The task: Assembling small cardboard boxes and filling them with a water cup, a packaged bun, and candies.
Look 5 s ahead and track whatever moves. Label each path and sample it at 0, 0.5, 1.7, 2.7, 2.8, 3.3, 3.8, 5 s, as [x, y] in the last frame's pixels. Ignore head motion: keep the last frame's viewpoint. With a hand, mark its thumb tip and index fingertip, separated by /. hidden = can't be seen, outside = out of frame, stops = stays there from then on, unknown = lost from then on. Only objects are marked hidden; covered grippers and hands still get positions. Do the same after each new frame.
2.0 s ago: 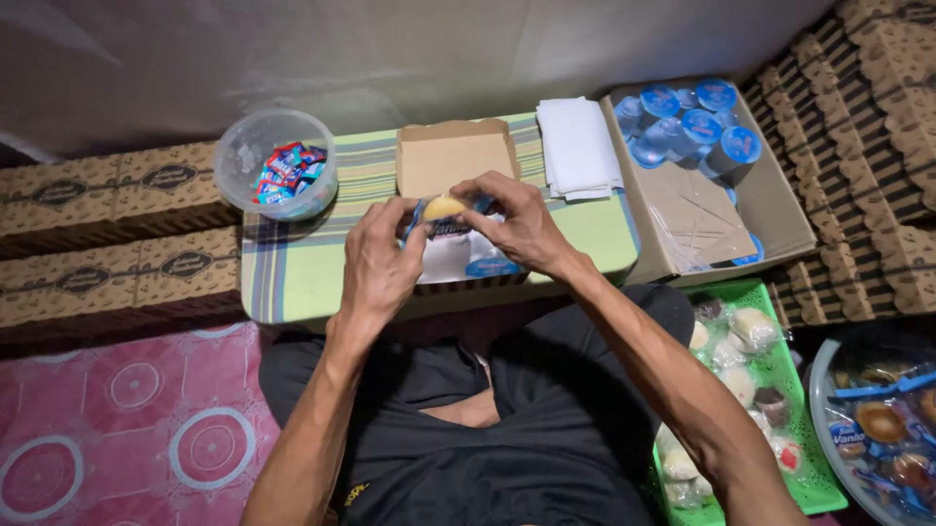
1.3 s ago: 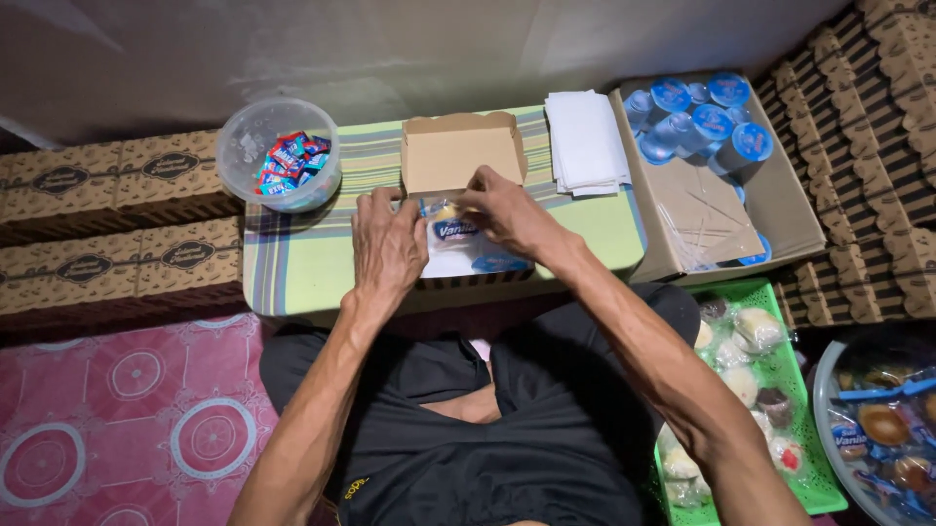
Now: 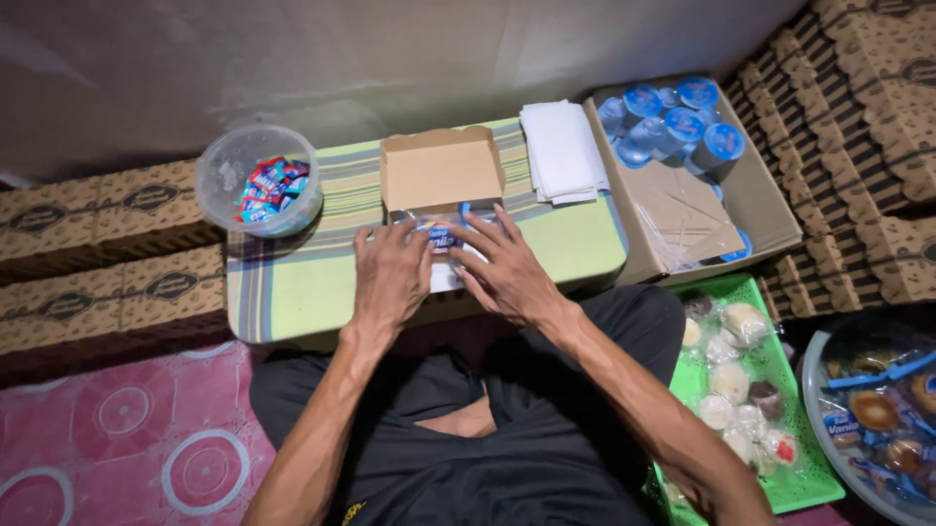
wrapped white and pink steamed cake: hidden hidden [773, 305] [587, 270] [553, 282] [480, 330] [485, 344] [472, 374]
left hand: [431, 244]/[427, 237] [343, 228]/[355, 228] [359, 243]/[364, 235] [341, 235]/[350, 229] [345, 236]/[346, 227] [470, 360]/[466, 308] [447, 400]/[418, 308] [474, 415]/[427, 342]
right hand: [460, 268]/[445, 251] [701, 304]/[713, 289] [776, 323]/[790, 294] [549, 280]/[629, 221] [515, 301]/[594, 229] [496, 379]/[512, 275] [498, 385]/[518, 367] [545, 346]/[530, 340]

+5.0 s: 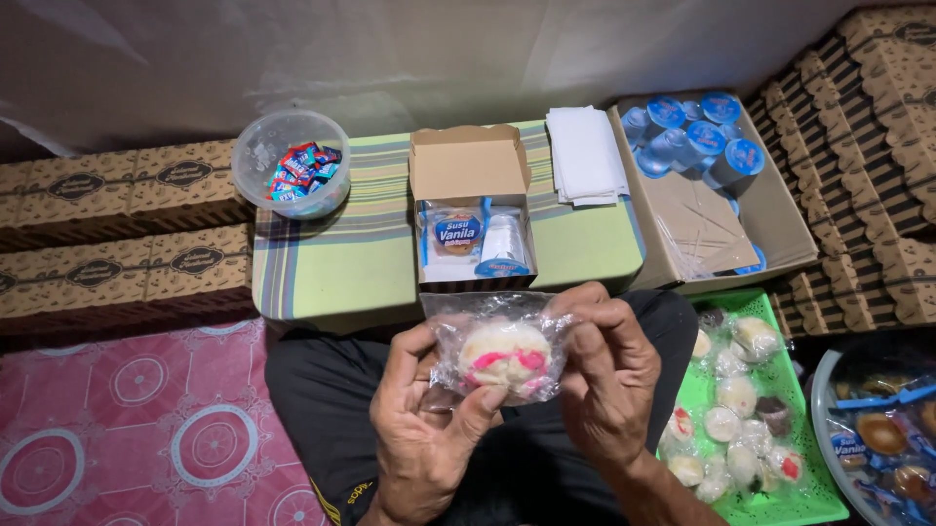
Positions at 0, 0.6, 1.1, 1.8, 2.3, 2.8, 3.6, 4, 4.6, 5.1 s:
wrapped white and pink steamed cake: [503, 355] [506, 357] [499, 358] [510, 355] [564, 488] [602, 513] [453, 257] [449, 272] [453, 265] [464, 266]
left hand: [503, 395]/[460, 322] [497, 396]/[462, 322] [499, 394]/[460, 333] [501, 396]/[473, 322] [528, 500]/[517, 469] [539, 468]/[555, 445] [440, 241]/[427, 241] [433, 251]/[419, 258] [478, 291]/[459, 281] [313, 155]/[310, 154]
right hand: [576, 332]/[563, 326] [553, 350]/[551, 351] [527, 368]/[540, 353] [558, 335]/[549, 331] [636, 487]/[647, 468] [637, 453]/[646, 431] [466, 270]/[460, 247] [471, 278]/[464, 267] [504, 239]/[505, 232] [550, 220]/[548, 226]

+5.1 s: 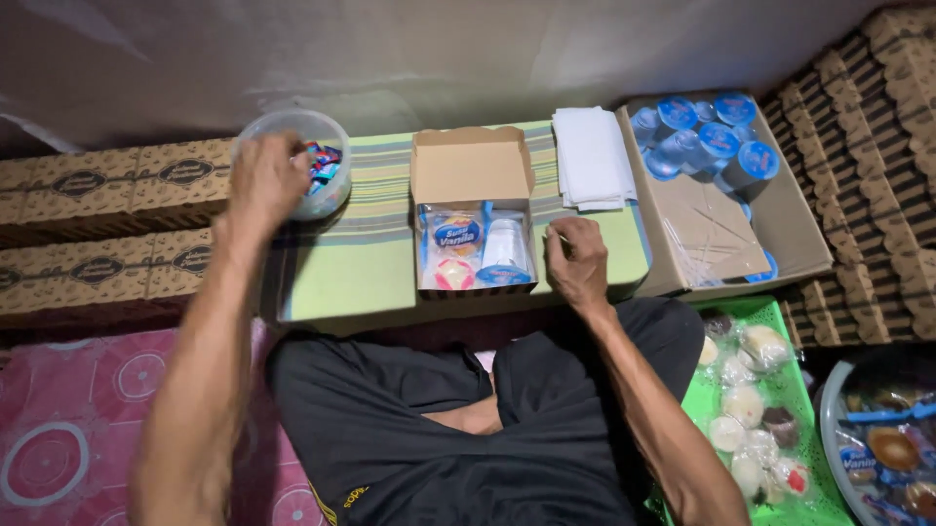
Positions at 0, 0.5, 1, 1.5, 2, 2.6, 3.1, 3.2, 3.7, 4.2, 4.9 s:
patterned cardboard snack box: [474, 209] [474, 209] [474, 209] [474, 209] [474, 209] [474, 209] [474, 209] [474, 209] [474, 212] [477, 249] [476, 250]
small teal wrapped candy: hidden hidden [298, 124] [409, 211] hidden hidden [447, 267] [447, 267] [447, 267] hidden hidden
left hand: [311, 163]/[308, 161] [299, 177]/[299, 166] [297, 134]/[295, 134] [410, 216]/[395, 218] [458, 265]/[454, 257] [455, 265]/[456, 264] [389, 206]/[390, 206] [394, 204]/[391, 201] [415, 195]/[402, 174] [405, 230]/[421, 203] [411, 281]/[426, 250]
right hand: [549, 229]/[548, 235] [547, 231]/[547, 236] [549, 233]/[548, 239] [549, 231]/[549, 241] [547, 231]/[547, 243] [546, 232]/[547, 242] [549, 228]/[548, 238] [555, 217]/[553, 227] [532, 186]/[544, 164] [533, 228]/[521, 203] [543, 287]/[528, 248]

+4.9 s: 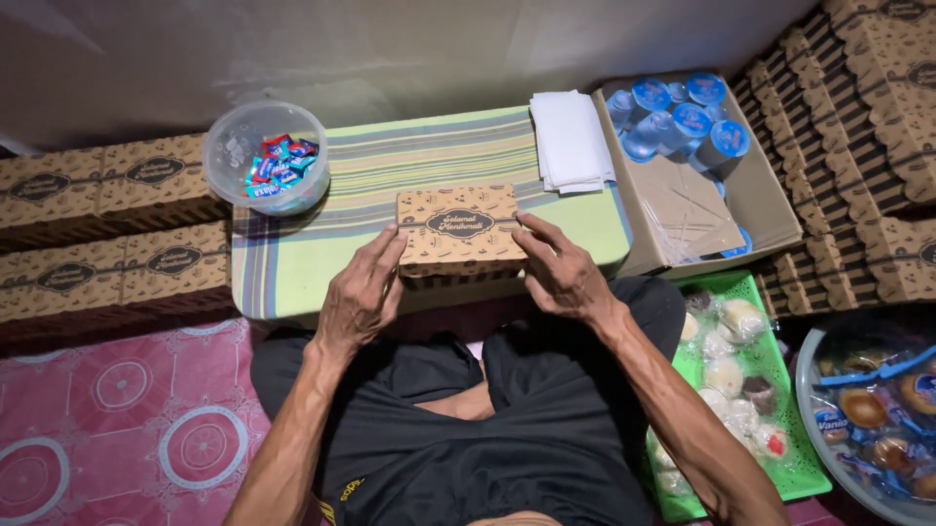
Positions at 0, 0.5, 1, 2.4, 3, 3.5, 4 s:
patterned cardboard snack box: [459, 232] [458, 230] [459, 232] [437, 260] [328, 320] [108, 287] [142, 259]
left hand: [395, 267]/[408, 235] [397, 275]/[404, 244] [401, 285]/[408, 253] [454, 308]/[430, 314] [347, 346]/[337, 348] [117, 308]/[131, 327] [154, 280]/[165, 291]
right hand: [529, 268]/[512, 229] [516, 265]/[508, 237] [512, 280]/[511, 251] [469, 237]/[481, 208] [384, 298]/[386, 265] [473, 259]/[469, 247] [710, 291]/[709, 285]

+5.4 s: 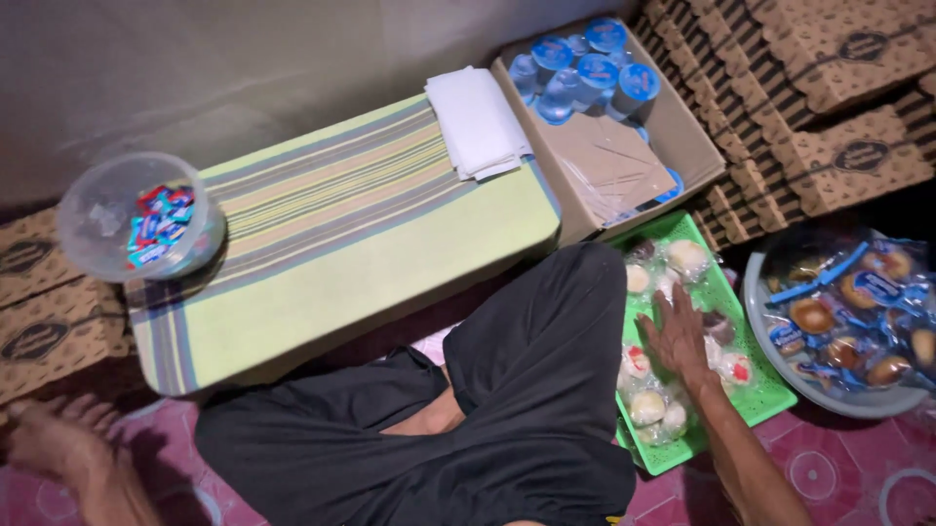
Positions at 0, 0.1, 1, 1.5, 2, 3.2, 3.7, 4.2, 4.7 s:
patterned cardboard snack box: [856, 53] [856, 53] [856, 53] [851, 54] [744, 106] [372, 221] [346, 212] [348, 203] [350, 200]
left hand: [24, 406]/[61, 396] [25, 407]/[37, 392] [283, 367]/[292, 361] unknown
right hand: [639, 317]/[658, 289] [653, 311]/[664, 290] [791, 78]/[853, 40] [801, 90]/[847, 46] [736, 170]/[747, 159] [445, 238]/[449, 193] [435, 261]/[432, 230] [438, 265]/[452, 224] [463, 262]/[451, 234]

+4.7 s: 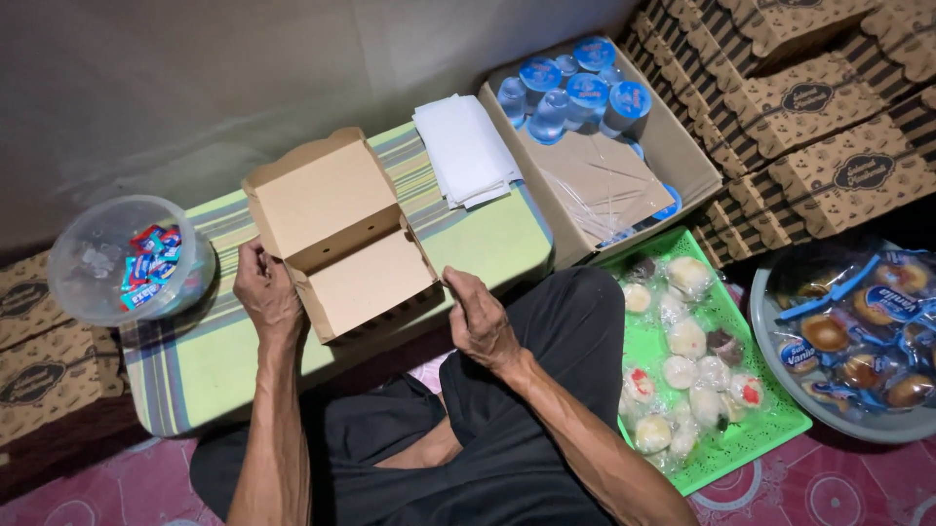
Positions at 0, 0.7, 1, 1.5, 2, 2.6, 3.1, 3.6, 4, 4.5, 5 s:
patterned cardboard snack box: [344, 238] [346, 245] [346, 245] [346, 245] [346, 245] [346, 245] [346, 245] [346, 245] [346, 245] [319, 266] [318, 236]
white paper napkin: [465, 148] [465, 148] [458, 145] [461, 147] [490, 124] [489, 135] [479, 195] [466, 209] [485, 243] [494, 255] [486, 263]
left hand: [267, 254]/[277, 240] [262, 255]/[273, 242] [264, 255]/[275, 241] [262, 254]/[279, 243] [263, 256]/[279, 242] [262, 255]/[272, 243] [266, 259]/[278, 245] [266, 260]/[278, 250] [251, 266]/[259, 256] [345, 374]/[336, 358] [337, 350]/[334, 346]
right hand: [457, 298]/[444, 272] [455, 193]/[469, 170] [448, 193]/[460, 179] [467, 169]/[461, 171] [526, 121]/[518, 134] [550, 115]/[540, 108] [500, 164]/[509, 153] [480, 193]/[495, 151] [503, 241]/[541, 204] [514, 270]/[526, 247] [523, 273]/[536, 260]

